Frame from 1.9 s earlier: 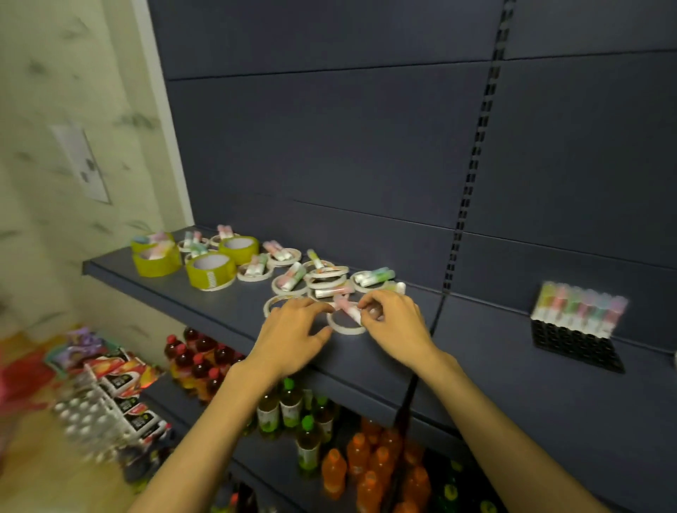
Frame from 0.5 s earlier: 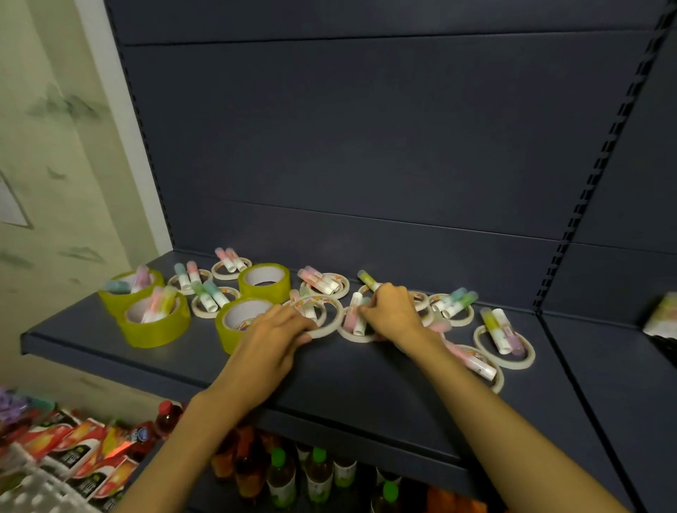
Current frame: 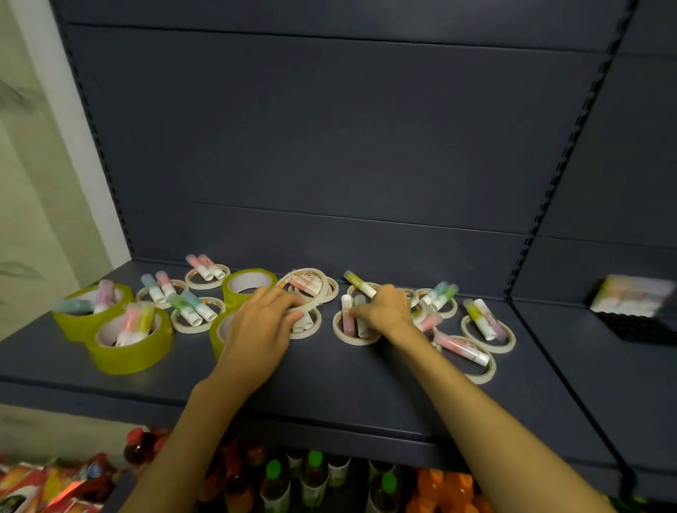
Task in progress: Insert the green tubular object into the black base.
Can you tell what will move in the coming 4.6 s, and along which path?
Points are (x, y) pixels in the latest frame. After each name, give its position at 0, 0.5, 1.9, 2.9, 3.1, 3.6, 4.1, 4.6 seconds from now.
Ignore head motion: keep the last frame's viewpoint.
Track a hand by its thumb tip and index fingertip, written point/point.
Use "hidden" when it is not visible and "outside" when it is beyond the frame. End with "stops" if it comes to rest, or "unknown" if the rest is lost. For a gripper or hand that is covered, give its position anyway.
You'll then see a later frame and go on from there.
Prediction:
thin white tape roll: (303, 289) (441, 295) (616, 301) (604, 286) (621, 281) outside outside outside
green glue stick: (362, 315) (513, 318) (656, 300) (611, 295) stops
left hand: (299, 310)/(303, 305) (436, 314)/(440, 310) (616, 315)/(618, 311) (606, 302)/(611, 297) (625, 298)/(630, 293) outside outside outside
right hand: (348, 308)/(369, 310) (505, 320)/(516, 321) (658, 299)/(667, 284) (621, 301)/(627, 288) (629, 301)/(624, 286) outside outside outside

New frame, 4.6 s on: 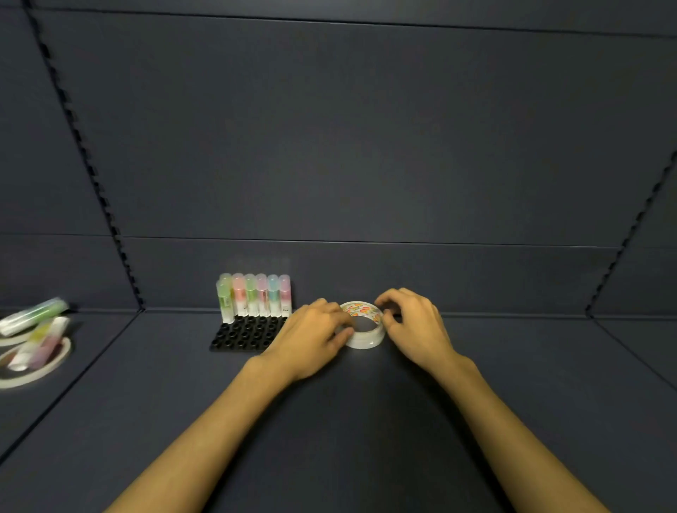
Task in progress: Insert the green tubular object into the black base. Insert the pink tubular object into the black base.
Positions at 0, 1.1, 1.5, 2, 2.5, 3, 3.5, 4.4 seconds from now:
pink glue stick: outside outside outside outside outside outside (148, 320) (196, 311)
thin white tape roll: outside outside outside outside outside (50, 361) (307, 316) (346, 314)
left hand: (352, 329)/(352, 327) outside outside outside outside outside (161, 318)/(146, 291) (205, 311)/(195, 287)
right hand: (388, 312)/(376, 306) (54, 343)/(44, 337) (19, 355)/(8, 353) outside outside (69, 380)/(58, 378) (320, 337)/(314, 335) (359, 334)/(352, 334)

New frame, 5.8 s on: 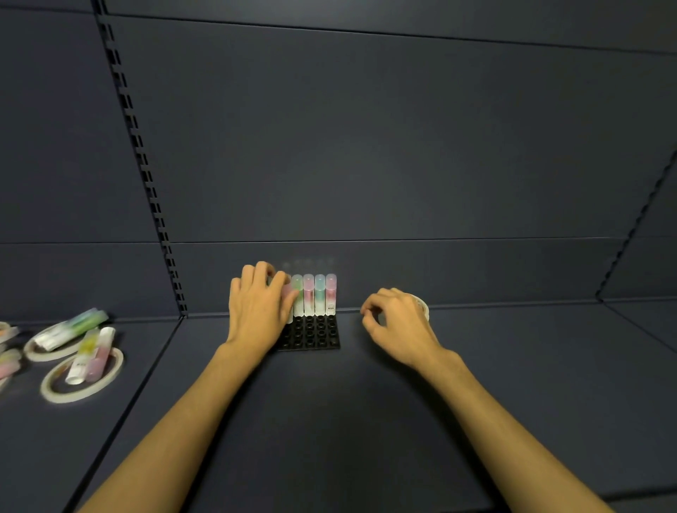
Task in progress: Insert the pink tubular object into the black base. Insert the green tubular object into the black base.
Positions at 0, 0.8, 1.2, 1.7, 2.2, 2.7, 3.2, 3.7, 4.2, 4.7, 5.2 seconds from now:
wide yellow tape roll: outside outside outside outside outside outside outside outside outside outside (154, 380)
green glue stick: outside outside outside outside outside outside outside outside outside (157, 483) (299, 406)
left hand: (290, 290)/(278, 285) (263, 294)/(260, 273) (93, 392)/(100, 363) outside outside outside outside outside outside (2, 477)/(25, 431) (182, 397)/(187, 368)
right hand: (367, 312)/(364, 315) (309, 320)/(306, 319) (168, 366)/(164, 356) outside outside outside outside outside outside (141, 492)/(147, 434) (292, 412)/(307, 382)

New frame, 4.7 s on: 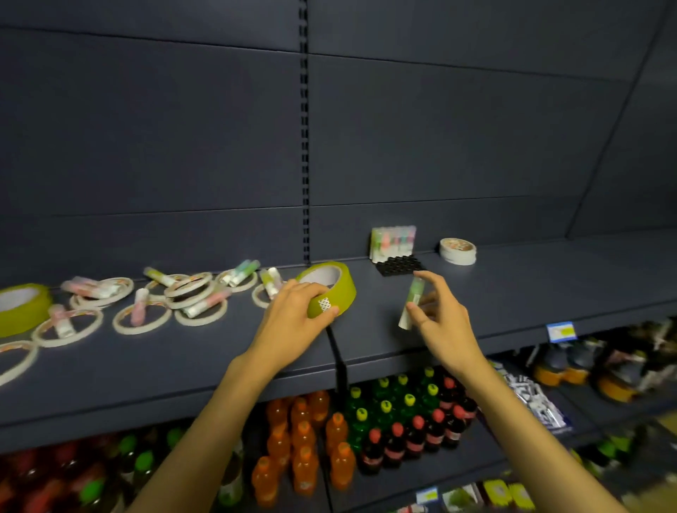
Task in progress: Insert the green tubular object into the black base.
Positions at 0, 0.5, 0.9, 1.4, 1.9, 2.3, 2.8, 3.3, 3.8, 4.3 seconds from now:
wide yellow tape roll: (326, 288) (376, 265) (368, 248) (355, 236) (356, 235) (378, 223) (488, 219) (538, 233) (536, 243) (535, 245)
green glue stick: (411, 303) (447, 280) (421, 243) (396, 243) stops
left hand: (336, 306)/(328, 291) (387, 278)/(379, 266) (380, 257)/(372, 247) (369, 247)/(360, 239) (372, 244)/(362, 237) (393, 235)/(386, 227) (506, 231)/(495, 226) (557, 241)/(545, 234) (552, 253)/(541, 241) (496, 240)/(471, 227)
right hand: (411, 303)/(414, 273) (447, 280)/(456, 262) (423, 242)/(428, 225) (399, 243)/(400, 229) (396, 248)/(395, 236) (409, 247)/(401, 226) (514, 240)/(506, 232) (573, 240)/(566, 232) (577, 240)/(571, 233) (503, 231)/(497, 223)

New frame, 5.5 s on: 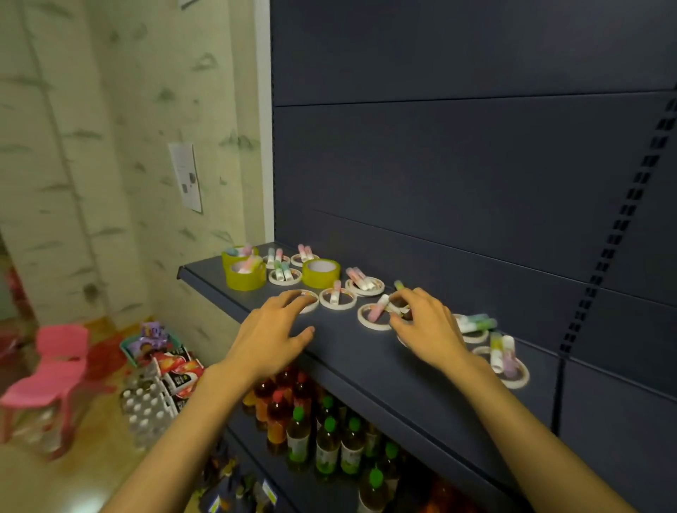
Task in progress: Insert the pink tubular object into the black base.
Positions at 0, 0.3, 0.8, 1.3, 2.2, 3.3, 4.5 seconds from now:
thin white tape roll: (301, 301) (301, 301) (295, 297) (292, 282) (395, 296) outside outside
pink glue stick: (335, 293) (335, 293) (335, 293) (334, 289) (459, 321) outside outside
left hand: (313, 326)/(317, 293) (295, 282)/(298, 260) (299, 294)/(300, 292) (289, 289)/(295, 289) (383, 309)/(390, 308) outside outside
right hand: (391, 315)/(388, 304) (363, 275)/(364, 266) (344, 273)/(347, 267) (325, 277)/(333, 284) (443, 297)/(456, 310) outside outside

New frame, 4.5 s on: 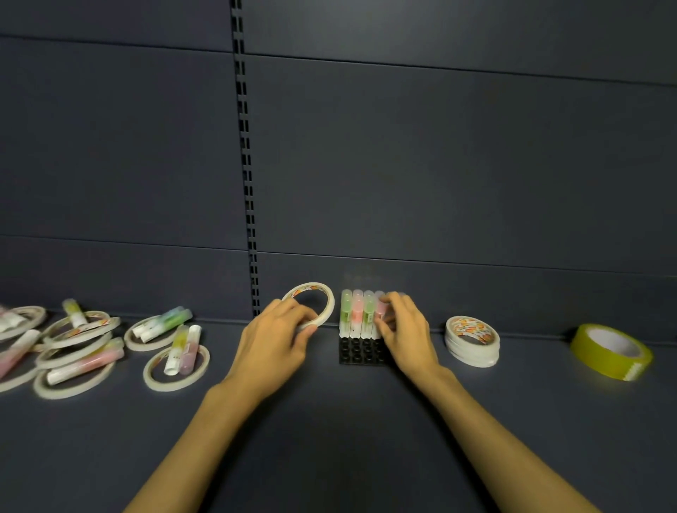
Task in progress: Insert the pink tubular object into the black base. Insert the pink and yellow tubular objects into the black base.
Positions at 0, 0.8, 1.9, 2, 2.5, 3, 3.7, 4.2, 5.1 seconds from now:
thin white tape roll: (309, 306) (413, 298) (480, 329) (476, 329) (476, 329) hidden hidden hidden hidden
left hand: (313, 325)/(316, 319) (421, 320)/(422, 316) (495, 345)/(479, 332) (481, 342)/(468, 332) (313, 374)/(308, 346) outside outside outside outside
right hand: (377, 321)/(379, 303) (455, 323)/(445, 305) (517, 347)/(504, 335) (505, 346)/(490, 332) (339, 361)/(323, 348) (17, 425)/outside outside outside outside

